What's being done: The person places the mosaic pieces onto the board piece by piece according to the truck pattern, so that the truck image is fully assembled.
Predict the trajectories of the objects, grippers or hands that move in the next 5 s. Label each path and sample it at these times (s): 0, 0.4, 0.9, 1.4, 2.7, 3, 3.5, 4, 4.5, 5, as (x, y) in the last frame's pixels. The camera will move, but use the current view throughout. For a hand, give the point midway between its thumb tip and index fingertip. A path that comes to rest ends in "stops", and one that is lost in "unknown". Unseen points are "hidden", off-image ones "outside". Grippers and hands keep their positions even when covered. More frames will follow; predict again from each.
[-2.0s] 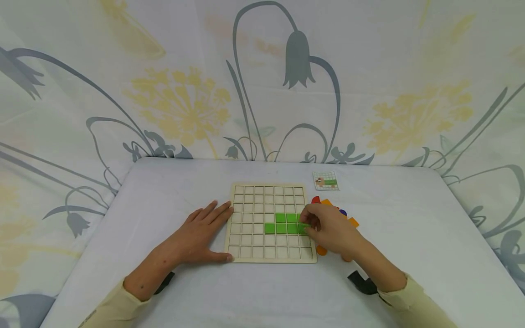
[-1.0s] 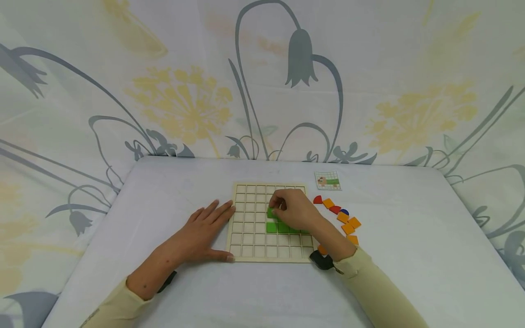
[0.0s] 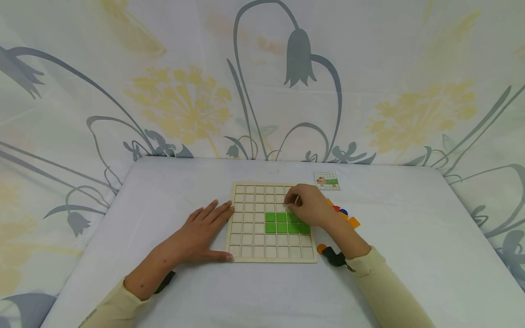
orange square tile: (329, 202) (328, 202) (327, 202) (326, 202) (285, 210) (269, 216) (258, 225) stops
right hand: (289, 204) (317, 193) (320, 199) (326, 202) (288, 209) (271, 215) (261, 224) (261, 225) (293, 223) (345, 233)

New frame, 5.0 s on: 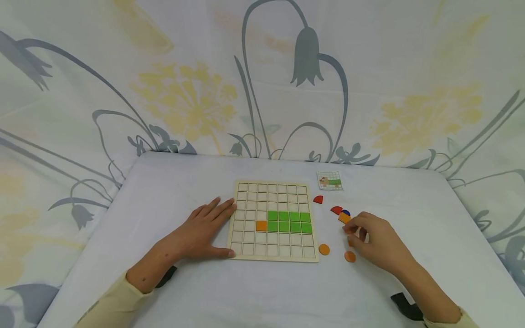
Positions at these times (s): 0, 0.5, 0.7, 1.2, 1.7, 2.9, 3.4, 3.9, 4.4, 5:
orange square tile: (351, 241) (353, 241) (354, 241) (321, 232) (276, 224) (249, 226) stops
right hand: (347, 233) (352, 242) (351, 242) (321, 234) (275, 225) (252, 225) (266, 225) (324, 223) (348, 227) (347, 231)

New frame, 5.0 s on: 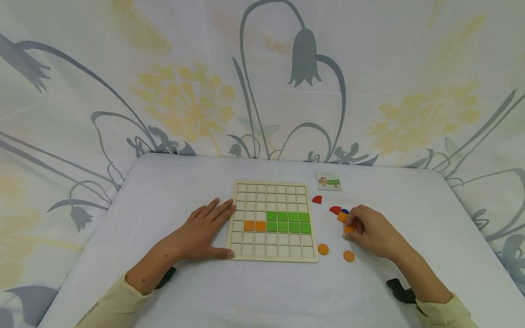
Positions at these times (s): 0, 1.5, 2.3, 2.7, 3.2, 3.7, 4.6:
orange square tile: (349, 230) (256, 222) (237, 224) stops
right hand: (346, 231) (257, 220) (240, 220) (243, 222) (289, 213) (336, 212) (342, 219)

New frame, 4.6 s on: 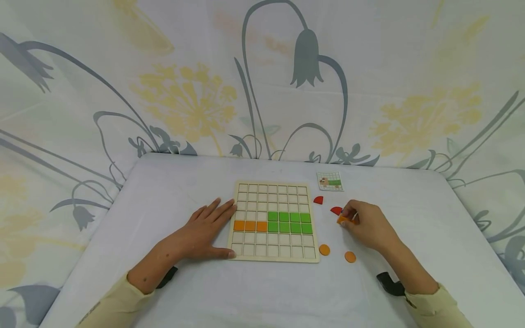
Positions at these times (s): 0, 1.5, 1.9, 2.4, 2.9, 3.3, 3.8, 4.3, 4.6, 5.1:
orange square tile: (343, 220) (262, 211) (263, 216) stops
orange square tile: (357, 224) (357, 224) (357, 224) (357, 224) (356, 223) (355, 222) (349, 218) (312, 208) (288, 204) (266, 201)
right hand: (343, 220) (264, 208) (263, 213) (285, 213) (345, 216) (357, 223) (347, 218) (311, 208) (289, 203) (267, 200)

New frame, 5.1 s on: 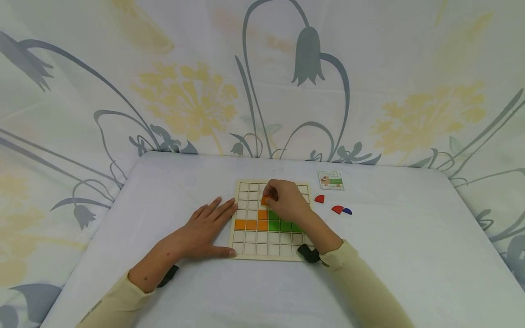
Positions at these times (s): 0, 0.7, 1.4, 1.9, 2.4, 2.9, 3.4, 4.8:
red quarter-circle tile: (320, 199) (320, 199) (320, 199) (319, 199) (318, 200) (292, 198) (261, 200) (253, 205)
right hand: (268, 199) (265, 203) (318, 193) (322, 199) (324, 198) (297, 196) (265, 197) (282, 204)

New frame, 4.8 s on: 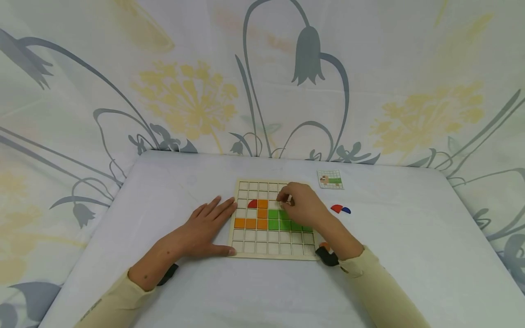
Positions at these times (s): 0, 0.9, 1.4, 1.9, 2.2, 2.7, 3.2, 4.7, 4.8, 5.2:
red quarter-circle tile: (336, 208) (335, 208) (334, 209) (314, 206) (288, 207) (254, 208) (240, 213) stops
right hand: (282, 203) (339, 208) (337, 209) (318, 205) (292, 204) (257, 206) (245, 209) (348, 207) (347, 208) (343, 210)

